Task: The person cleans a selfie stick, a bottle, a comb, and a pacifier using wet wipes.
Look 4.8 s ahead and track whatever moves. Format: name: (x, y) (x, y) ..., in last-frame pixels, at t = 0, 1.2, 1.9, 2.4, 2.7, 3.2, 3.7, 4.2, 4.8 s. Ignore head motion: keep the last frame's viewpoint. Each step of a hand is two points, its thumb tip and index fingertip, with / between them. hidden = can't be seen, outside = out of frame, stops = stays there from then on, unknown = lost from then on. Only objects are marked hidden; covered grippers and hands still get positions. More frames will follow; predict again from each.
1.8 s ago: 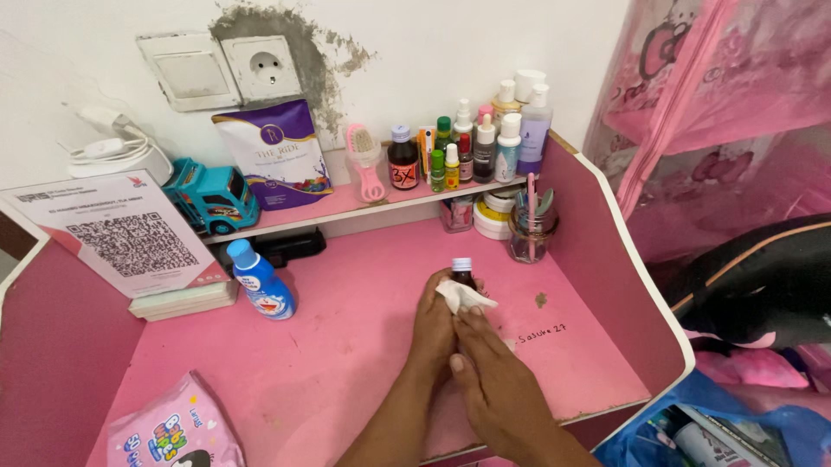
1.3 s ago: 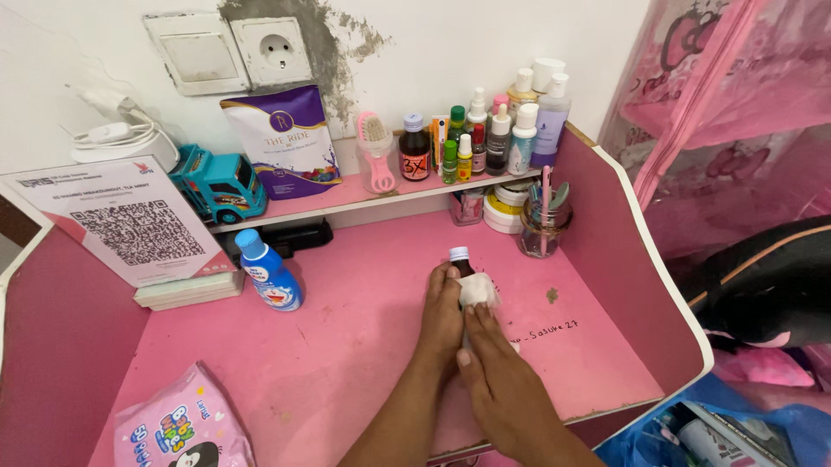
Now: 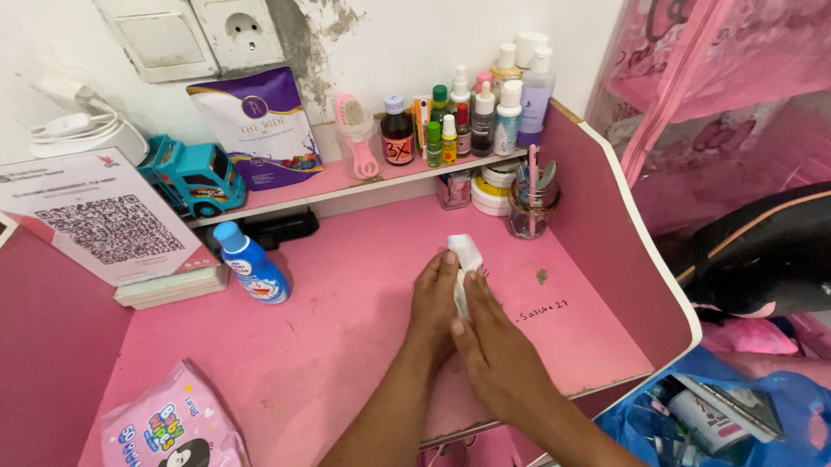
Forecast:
small brown bottle with yellow label: (460, 269) (471, 264) (474, 267) (482, 263) (472, 260) (488, 267) (474, 264) (466, 261) (510, 265)
white wet wipe: (464, 270) (470, 314) (469, 317) (481, 300) (483, 304) (483, 302) (476, 303) (468, 305) (522, 313)
left hand: (450, 256)/(467, 258) (455, 254)/(477, 254) (465, 258)/(477, 258) (467, 260)/(483, 253) (475, 267)/(475, 262) (458, 258)/(484, 258) (458, 259)/(474, 259) (441, 254)/(469, 257) (526, 288)/(499, 251)
right hand: (458, 327)/(476, 277) (469, 292)/(488, 256) (475, 283)/(488, 248) (518, 251)/(474, 255) (517, 259)/(469, 260) (525, 247)/(474, 256) (492, 280)/(494, 254) (480, 286)/(488, 251) (574, 280)/(515, 259)

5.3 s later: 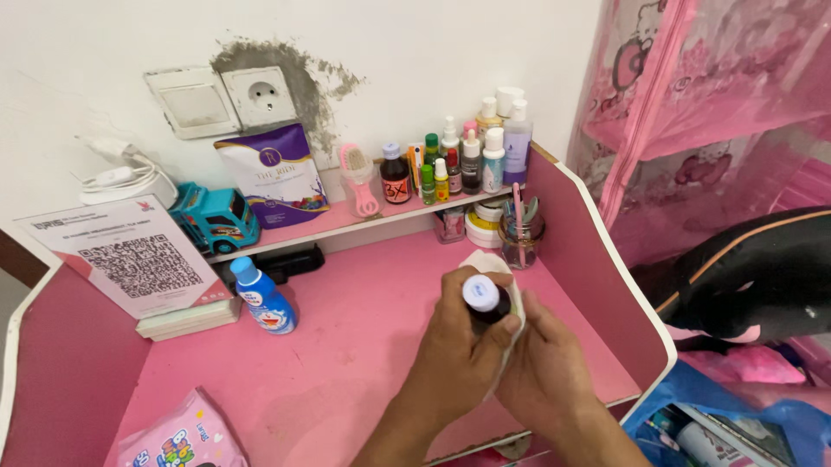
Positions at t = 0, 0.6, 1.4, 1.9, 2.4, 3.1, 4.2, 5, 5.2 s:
small brown bottle with yellow label: (484, 304) (463, 278) (437, 233) (430, 200) (381, 194) (370, 187) stops
white wet wipe: (508, 305) (490, 350) (447, 271) (439, 221) (388, 209) (384, 189) (424, 253) (412, 262) (409, 264)
pink pacifier feeder with clear cap: (358, 179) (358, 179) (358, 179) (358, 179) (342, 178) (326, 170) hidden hidden hidden
left hand: (509, 321)/(491, 279) (486, 294)/(455, 249) (442, 243)/(413, 207) (356, 185)/(317, 159) (347, 185)/(313, 163) (334, 178)/(308, 159) (363, 155)/(355, 140) (365, 159)/(356, 146) (352, 159)/(359, 149)
right hand: (529, 291)/(476, 286) (494, 299)/(457, 295) (437, 230)/(447, 200) (415, 187)/(418, 167) (365, 173)/(361, 156) (371, 156)/(358, 120) (414, 217)/(405, 202) (406, 230)/(396, 196) (400, 231)/(393, 197)

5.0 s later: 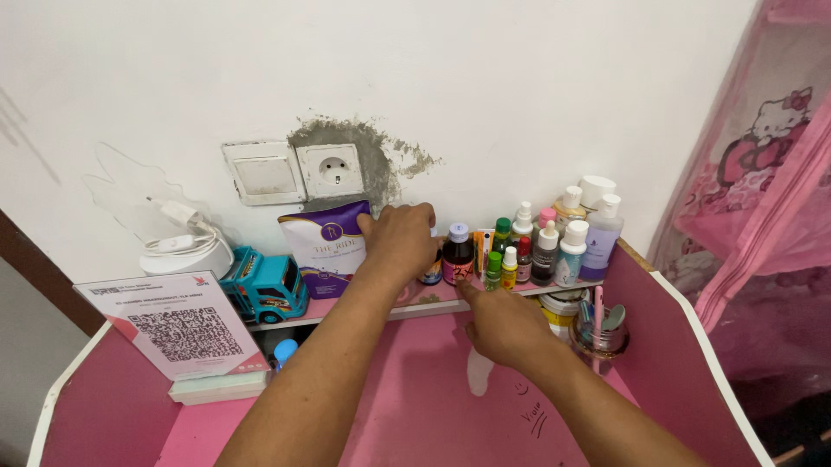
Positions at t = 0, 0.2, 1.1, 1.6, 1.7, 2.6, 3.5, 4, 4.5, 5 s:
white wet wipe: (479, 370) (475, 371) outside hidden hidden hidden hidden hidden outside hidden
blue comb: hidden hidden hidden hidden hidden outside outside outside outside (502, 430)
left hand: (436, 245)/(428, 228) (422, 242)/(430, 231) outside outside outside outside outside outside outside outside/(512, 463)
right hand: (475, 330)/(465, 287) (468, 331)/(462, 288) outside outside outside outside outside outside outside outside

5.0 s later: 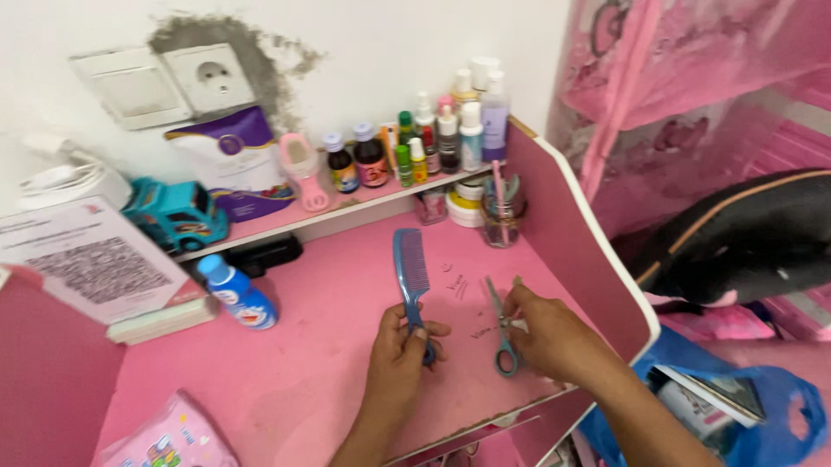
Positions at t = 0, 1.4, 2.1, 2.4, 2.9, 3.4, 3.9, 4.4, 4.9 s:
white wet wipe: hidden (431, 260) (424, 293) (405, 311) (409, 303) (438, 265) (434, 279) (393, 345) (402, 323)
blue comb: (412, 285) (428, 314) (420, 303) (422, 301) (422, 305) (423, 319) (418, 313) (420, 307) (414, 302)
teal-handled scissors: (503, 331) hidden hidden (431, 350) stops
left hand: (422, 330)/(422, 308) (420, 341)/(435, 308) (407, 332)/(422, 301) (385, 313)/(421, 322) (377, 314)/(428, 311) (379, 316)/(430, 308) (372, 319)/(424, 307) (365, 314)/(425, 307) (334, 310)/(422, 300)
right hand: (505, 332)/(511, 315) (434, 270)/(432, 262) (430, 293)/(426, 286) (412, 330)/(406, 316) (421, 318)/(415, 309) (444, 268)/(441, 260) (440, 289)/(435, 280) (407, 370)/(394, 362) (412, 331)/(405, 321)

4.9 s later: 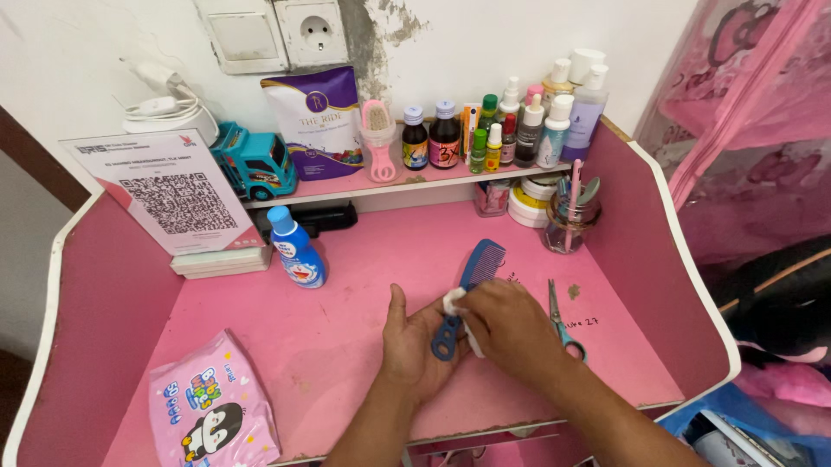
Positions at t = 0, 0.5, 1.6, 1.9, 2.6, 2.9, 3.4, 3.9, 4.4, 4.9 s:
white wet wipe: (456, 306) (441, 314) (455, 274) (477, 256) (507, 265) (473, 283) (470, 268) (444, 261) (461, 274) (441, 306)
blue comb: (470, 288) (461, 282) (476, 276) (470, 285) (451, 285) (445, 285) (437, 291) (454, 317) stops
left hand: (391, 282)/(478, 288) (396, 284)/(472, 286) (465, 305)/(480, 296) (462, 308)/(477, 288) (472, 307)/(473, 289) (460, 303)/(464, 318) (436, 293)/(467, 301) (434, 286)/(463, 292) (405, 279)/(469, 287) (416, 282)/(469, 290)
right hand: (465, 316)/(459, 305) (452, 335)/(444, 325) (465, 301)/(455, 284) (488, 265)/(485, 256) (512, 244)/(509, 241) (470, 269)/(463, 261) (478, 258)/(474, 250) (459, 291)/(446, 265) (472, 290)/(463, 275) (457, 323)/(442, 311)

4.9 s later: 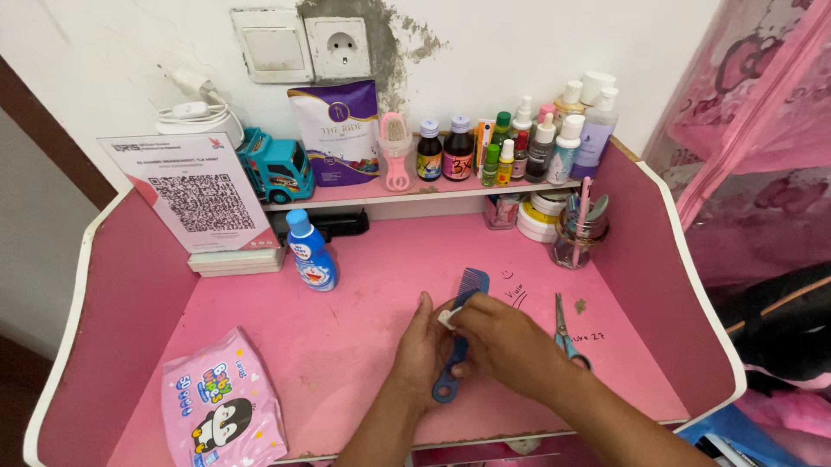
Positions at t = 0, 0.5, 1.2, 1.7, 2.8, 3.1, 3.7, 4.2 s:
white wet wipe: (448, 318) (465, 296) (484, 269) (467, 287) (460, 285) (464, 287) (456, 321) (462, 304)
blue comb: (460, 331) (463, 334) (469, 333) (459, 348) stops
left hand: (424, 293)/(475, 303) (419, 294)/(479, 307) (438, 302)/(482, 309) (450, 303)/(478, 307) (453, 307)/(481, 309) (459, 308)/(486, 319) (444, 302)/(466, 301) (457, 305)/(479, 298)
right hand: (463, 335)/(448, 322) (479, 308)/(469, 300) (492, 279)/(488, 270) (476, 298)/(475, 276) (476, 292)/(468, 282) (483, 292)/(475, 283) (466, 327)/(465, 319) (478, 313)/(468, 302)

